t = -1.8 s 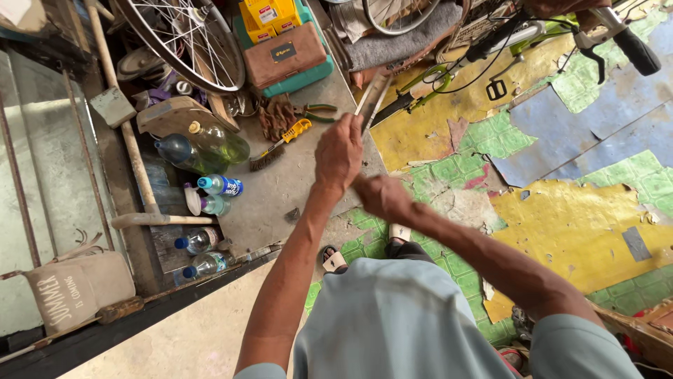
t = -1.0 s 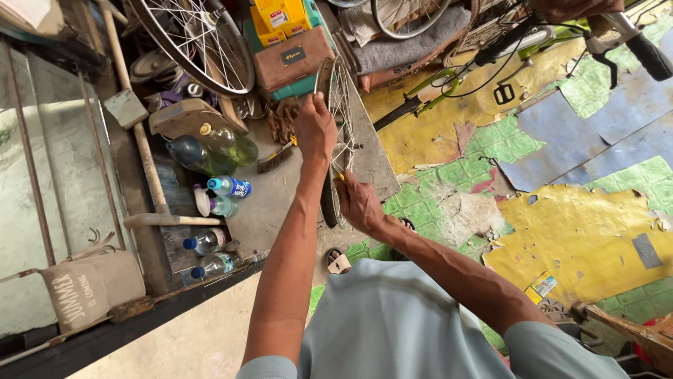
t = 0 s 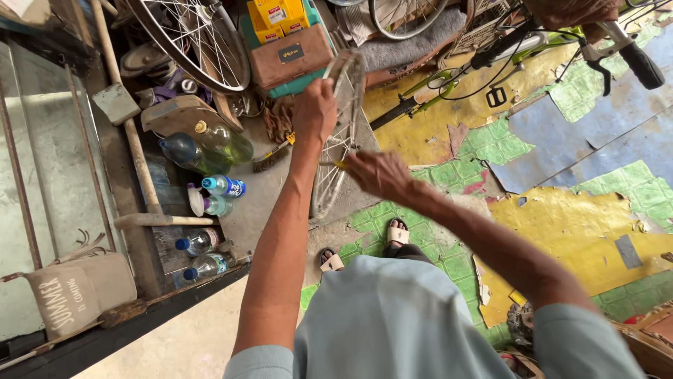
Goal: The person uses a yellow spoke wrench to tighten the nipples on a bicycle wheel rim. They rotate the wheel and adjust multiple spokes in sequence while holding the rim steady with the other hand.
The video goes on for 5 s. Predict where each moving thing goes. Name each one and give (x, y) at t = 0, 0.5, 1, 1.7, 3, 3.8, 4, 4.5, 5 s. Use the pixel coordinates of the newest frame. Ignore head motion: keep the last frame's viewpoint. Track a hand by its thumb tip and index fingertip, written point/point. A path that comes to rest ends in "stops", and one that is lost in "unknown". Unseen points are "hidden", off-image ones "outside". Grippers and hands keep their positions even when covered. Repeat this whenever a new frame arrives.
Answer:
yellow-handled spoke tool: (343, 164) (355, 145) (347, 146) (373, 152) (359, 160) (357, 148) (359, 147) (359, 149) (370, 156)
left hand: (328, 79)/(328, 91) (345, 80)/(342, 93) (352, 85)/(347, 97) (338, 85)/(339, 97) (323, 81)/(323, 95) (326, 81)/(327, 97) (327, 82)/(329, 97) (326, 90)/(325, 104) (324, 92)/(324, 103)
right hand: (344, 168)/(352, 163) (366, 146)/(369, 146) (355, 144)/(364, 143) (369, 153)/(381, 155) (354, 160)/(359, 164) (362, 149)/(368, 151) (369, 148)/(373, 148) (371, 151)/(371, 145) (363, 155)/(369, 163)

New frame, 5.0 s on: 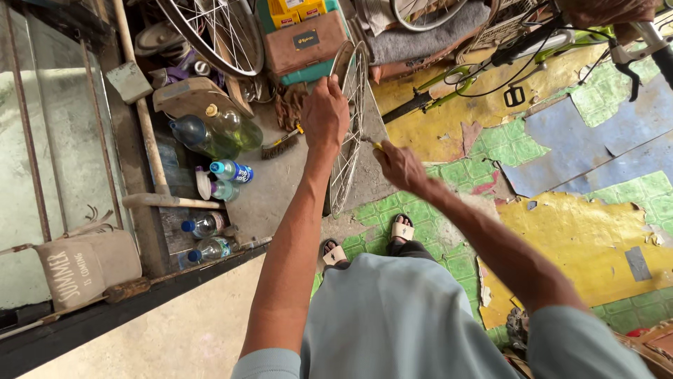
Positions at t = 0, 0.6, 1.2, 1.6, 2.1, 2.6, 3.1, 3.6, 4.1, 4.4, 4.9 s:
yellow-handled spoke tool: (379, 146) (356, 160) (357, 158) (362, 163) (359, 176) (367, 162) (370, 148) (372, 166) (363, 171) (367, 158) (372, 151)
left hand: (335, 78)/(335, 89) (333, 76)/(332, 87) (335, 78)/(333, 89) (327, 75)/(326, 90) (336, 77)/(334, 86) (335, 80)/(335, 92) (339, 84)/(339, 97) (335, 87)/(335, 97) (333, 93)/(333, 108) stops
right hand: (372, 146)/(378, 154) (355, 156)/(355, 164) (358, 158)/(355, 165) (360, 165)/(360, 172) (361, 179)/(366, 184) (372, 167)/(373, 167) (377, 151)/(378, 152) (370, 170)/(368, 175) (362, 170)/(361, 185) (367, 160)/(377, 173) (372, 155)/(377, 158)

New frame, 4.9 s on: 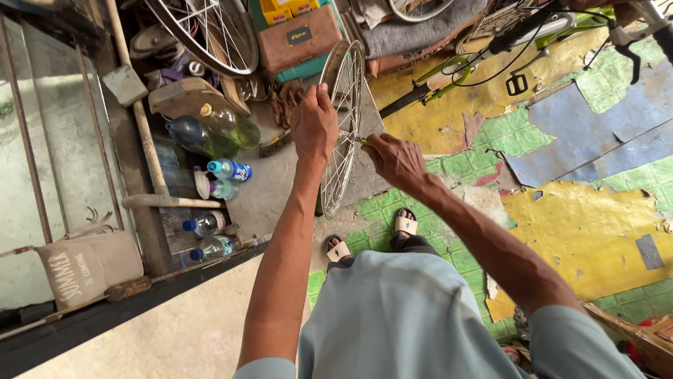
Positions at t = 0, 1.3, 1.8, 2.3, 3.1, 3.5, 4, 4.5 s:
yellow-handled spoke tool: (366, 142) (358, 144) (355, 147) (354, 160) (372, 142) (369, 147) (361, 163) (369, 151)
left hand: (325, 85)/(326, 101) (315, 75)/(320, 90) (309, 74)/(312, 88) (316, 75)/(317, 88) (320, 78)/(322, 91) (322, 78)/(325, 93) (320, 80)/(320, 92) (322, 82)/(325, 95)
right hand: (365, 146)/(371, 149) (357, 150)/(363, 157) (354, 147)/(362, 163) (351, 159)/(350, 174) (371, 144)/(379, 156) (367, 153)/(375, 158) (359, 165)/(366, 171) (368, 154)/(372, 159)

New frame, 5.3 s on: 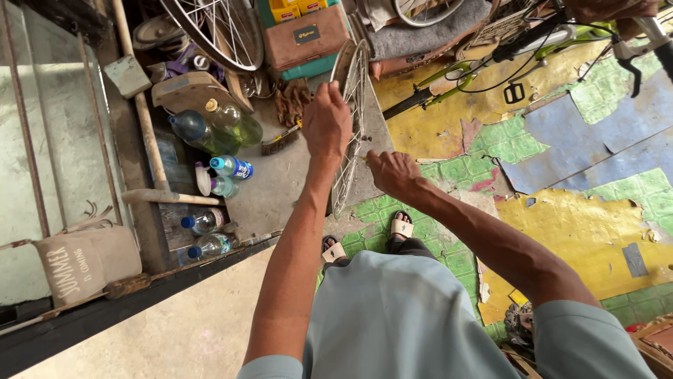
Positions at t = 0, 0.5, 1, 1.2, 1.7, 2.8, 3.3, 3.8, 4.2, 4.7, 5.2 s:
yellow-handled spoke tool: (367, 159) (371, 153) (369, 153) (372, 138) (365, 163) (361, 159) (371, 148) (364, 156) (368, 153) (359, 174) (342, 190)
right hand: (374, 158)/(380, 159) (369, 155)/(372, 161) (368, 153)/(373, 160) (375, 146)/(382, 152) (363, 163)/(372, 171) (361, 160)/(370, 166) (375, 153)/(374, 166) (363, 158)/(372, 165) (368, 157)/(377, 167) (371, 179)/(363, 172) (358, 195)/(365, 192)

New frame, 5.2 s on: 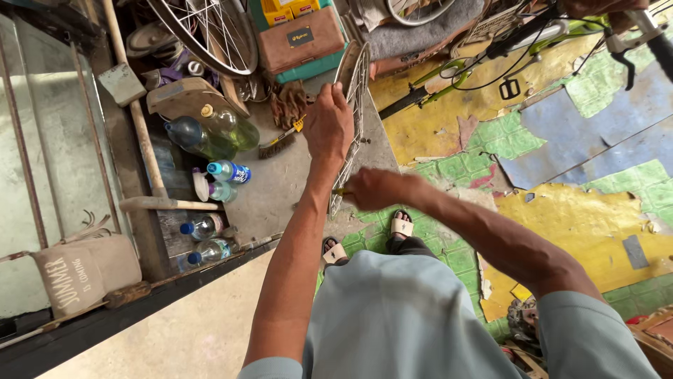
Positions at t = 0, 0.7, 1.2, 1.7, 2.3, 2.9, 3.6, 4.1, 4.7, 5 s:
bare spoked bicycle wheel: (349, 132) (346, 129) (345, 124) (341, 124) (333, 124) (337, 117) (334, 119) (323, 120) (337, 120) (345, 117)
yellow-handled spoke tool: (341, 192) (362, 159) (357, 172) (340, 185) (354, 163) (355, 166) (363, 154) (351, 159) (367, 149) (367, 153)
left hand: (339, 83)/(338, 95) (333, 80)/(333, 94) (331, 72)/(332, 85) (329, 69)/(330, 80) (320, 74)/(321, 86) (312, 67)/(313, 78) (314, 72)/(312, 86) (294, 73)/(300, 84) (314, 73)/(318, 87) (331, 68)/(332, 84)
right hand: (356, 196)/(364, 193) (364, 163)/(369, 173) (353, 177)/(359, 185) (341, 190)/(343, 192) (350, 173)/(350, 182) (352, 172)/(354, 171) (360, 155)/(362, 164) (348, 154)/(352, 167) (365, 154)/(372, 165) (368, 156)/(375, 165)

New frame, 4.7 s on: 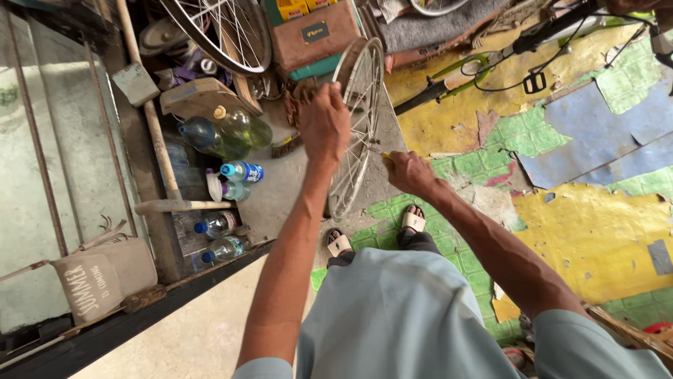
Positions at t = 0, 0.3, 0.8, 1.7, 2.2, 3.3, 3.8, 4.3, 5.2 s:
bare spoked bicycle wheel: (356, 131) (365, 129) (347, 127) (337, 127) (348, 128) (348, 147) (342, 145) (344, 144) (363, 149)
yellow-handled spoke tool: (386, 156) (386, 161) (375, 164) (380, 167) (362, 201) (366, 121) (362, 118) (366, 130) (381, 143)
left hand: (334, 82)/(337, 96) (351, 79)/(352, 93) (316, 75)/(316, 83) (303, 76)/(308, 86) (328, 73)/(328, 86) (371, 88)/(367, 99) (367, 90)/(365, 95) (370, 95)/(367, 98) (371, 74)/(368, 89)
right hand: (383, 162)/(390, 173) (387, 164)/(394, 173) (366, 170)/(367, 174) (369, 168)/(369, 172) (347, 210)/(346, 211) (370, 127)/(370, 121) (371, 132)/(372, 129) (369, 138)/(374, 135) (381, 144)/(386, 141)

